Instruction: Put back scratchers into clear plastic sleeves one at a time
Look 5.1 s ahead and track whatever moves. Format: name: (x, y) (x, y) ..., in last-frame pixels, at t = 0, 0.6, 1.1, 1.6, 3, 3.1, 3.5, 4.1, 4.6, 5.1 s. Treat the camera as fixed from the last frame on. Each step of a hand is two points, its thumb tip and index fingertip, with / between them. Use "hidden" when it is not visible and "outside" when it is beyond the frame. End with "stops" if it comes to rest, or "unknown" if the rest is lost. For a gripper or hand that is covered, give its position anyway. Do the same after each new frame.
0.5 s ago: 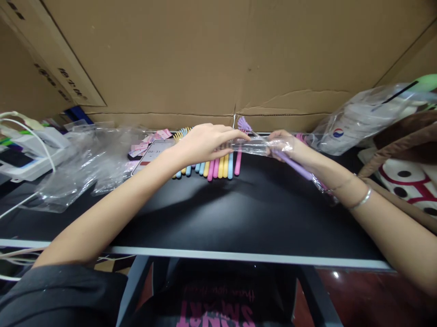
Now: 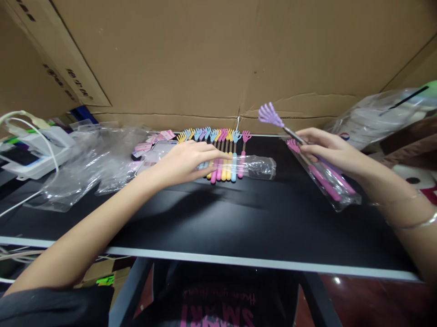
purple back scratcher: (302, 144) (290, 171) (288, 174) (274, 176) (253, 182) (253, 182) (261, 169) (253, 175) (254, 174) (256, 171)
clear plastic sleeve: (232, 166) (225, 169) (224, 173) (223, 179) (222, 185) (223, 185) (228, 165) (228, 173) (229, 172) (230, 168)
left hand: (220, 167)/(229, 159) (212, 175)/(222, 165) (216, 181)/(225, 168) (219, 186)/(230, 172) (226, 192)/(239, 177) (227, 192)/(239, 176) (217, 172)/(226, 155) (224, 178)/(232, 166) (222, 174)/(227, 165) (217, 171)/(222, 161)
right hand: (297, 147)/(289, 140) (297, 174)/(292, 173) (291, 178)/(286, 176) (278, 180)/(276, 176) (265, 182)/(262, 181) (265, 182)/(261, 180) (274, 173)/(271, 170) (268, 181)/(270, 174) (268, 180)/(273, 173) (278, 181)/(277, 177)

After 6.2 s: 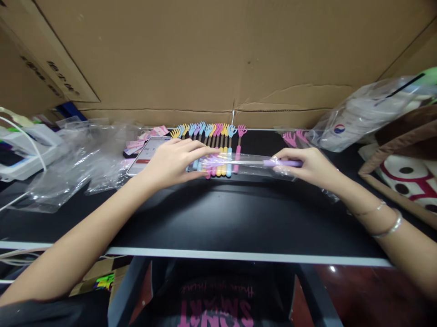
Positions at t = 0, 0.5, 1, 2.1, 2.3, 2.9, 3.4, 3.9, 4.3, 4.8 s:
purple back scratcher: (251, 163) (246, 168) (247, 165) (245, 165) (243, 164) stops
left hand: (208, 172)/(216, 151) (215, 175)/(221, 160) (207, 171)/(213, 150) (207, 170)/(214, 157) (206, 168)/(212, 154) (208, 170)/(214, 159) (208, 171)/(214, 155) (204, 168)/(207, 150) (206, 169)/(210, 152) (207, 167)/(211, 152)
right hand: (274, 167)/(272, 164) (267, 176)/(268, 168) (270, 171)/(271, 166) (268, 170)/(276, 166) (270, 170)/(272, 162) (269, 169)/(269, 162) (270, 170)/(266, 163) (274, 166)/(269, 159) (273, 167)/(270, 161) (270, 165)/(266, 159)

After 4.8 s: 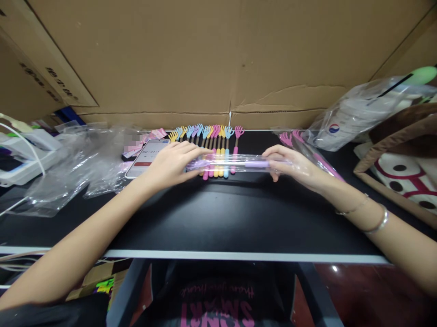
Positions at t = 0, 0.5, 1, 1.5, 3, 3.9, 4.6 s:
purple back scratcher: (238, 163) (238, 163) (242, 159) (239, 176) (237, 170) (234, 174) (233, 177)
clear plastic sleeve: (236, 163) (236, 162) (240, 157) (232, 179) (231, 173) (228, 177) (226, 181)
left hand: (205, 169)/(209, 154) (204, 166)/(206, 161) (212, 172)/(215, 167) (219, 190)/(227, 179) (218, 186)/(223, 181) (221, 189)/(226, 174) (220, 189)/(231, 173)
right hand: (267, 165)/(263, 159) (275, 155)/(267, 151) (289, 138)/(271, 143) (270, 151)/(274, 155) (281, 149)/(276, 148) (274, 149)/(273, 151) (266, 155)/(269, 157)

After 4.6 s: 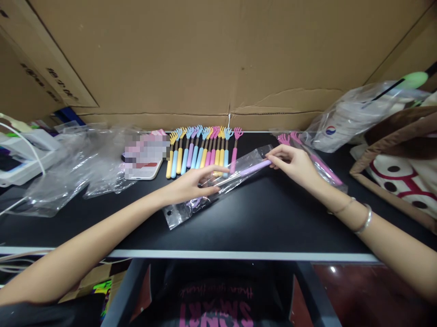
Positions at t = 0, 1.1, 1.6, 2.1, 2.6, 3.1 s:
purple back scratcher: (232, 178) (231, 181) (231, 182) (231, 181) (232, 181) (237, 186)
left hand: (219, 189)/(230, 173) (220, 190)/(230, 177) (220, 190)/(228, 175) (219, 191)/(229, 178) (220, 191)/(230, 180) (219, 193)/(232, 182)
right hand: (264, 156)/(268, 158) (258, 174)/(247, 162) (262, 170)/(256, 168) (262, 174)/(249, 170) (262, 175)/(251, 171) (260, 172)/(268, 167)

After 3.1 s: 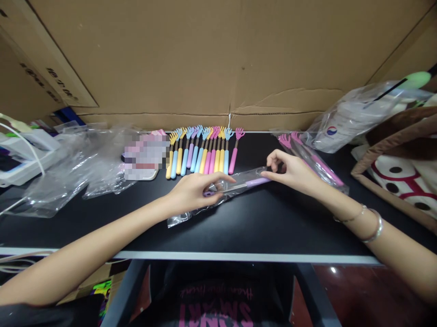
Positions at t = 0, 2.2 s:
purple back scratcher: (237, 186) (317, 163)
clear plastic sleeve: (229, 189) (315, 161)
left hand: (219, 194)/(232, 182) (212, 182)/(223, 183)
right hand: (260, 173)/(269, 168) (330, 185)/(336, 179)

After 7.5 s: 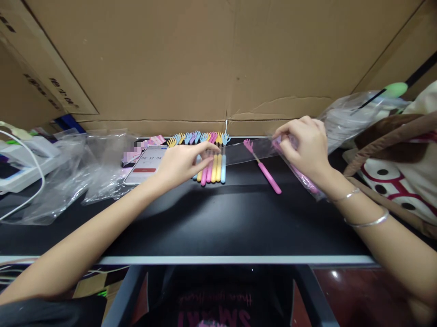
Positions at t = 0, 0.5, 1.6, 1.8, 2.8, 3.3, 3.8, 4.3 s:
clear plastic sleeve: (244, 152) (243, 158) (236, 173) (237, 173) (223, 173) (222, 175) (218, 172) (227, 168)
left hand: (213, 158)/(216, 152) (215, 166)/(219, 163) (231, 181)/(233, 163) (228, 175)/(235, 161) (232, 186)/(224, 182) (234, 193)/(231, 190) (231, 185)/(231, 171) (212, 166)/(228, 160)
right hand: (282, 138)/(274, 140) (276, 142)/(269, 141) (242, 173)/(231, 174) (242, 172)/(235, 176) (231, 192)/(225, 184) (232, 196)/(222, 188) (237, 180)/(233, 184) (243, 167)/(244, 174)

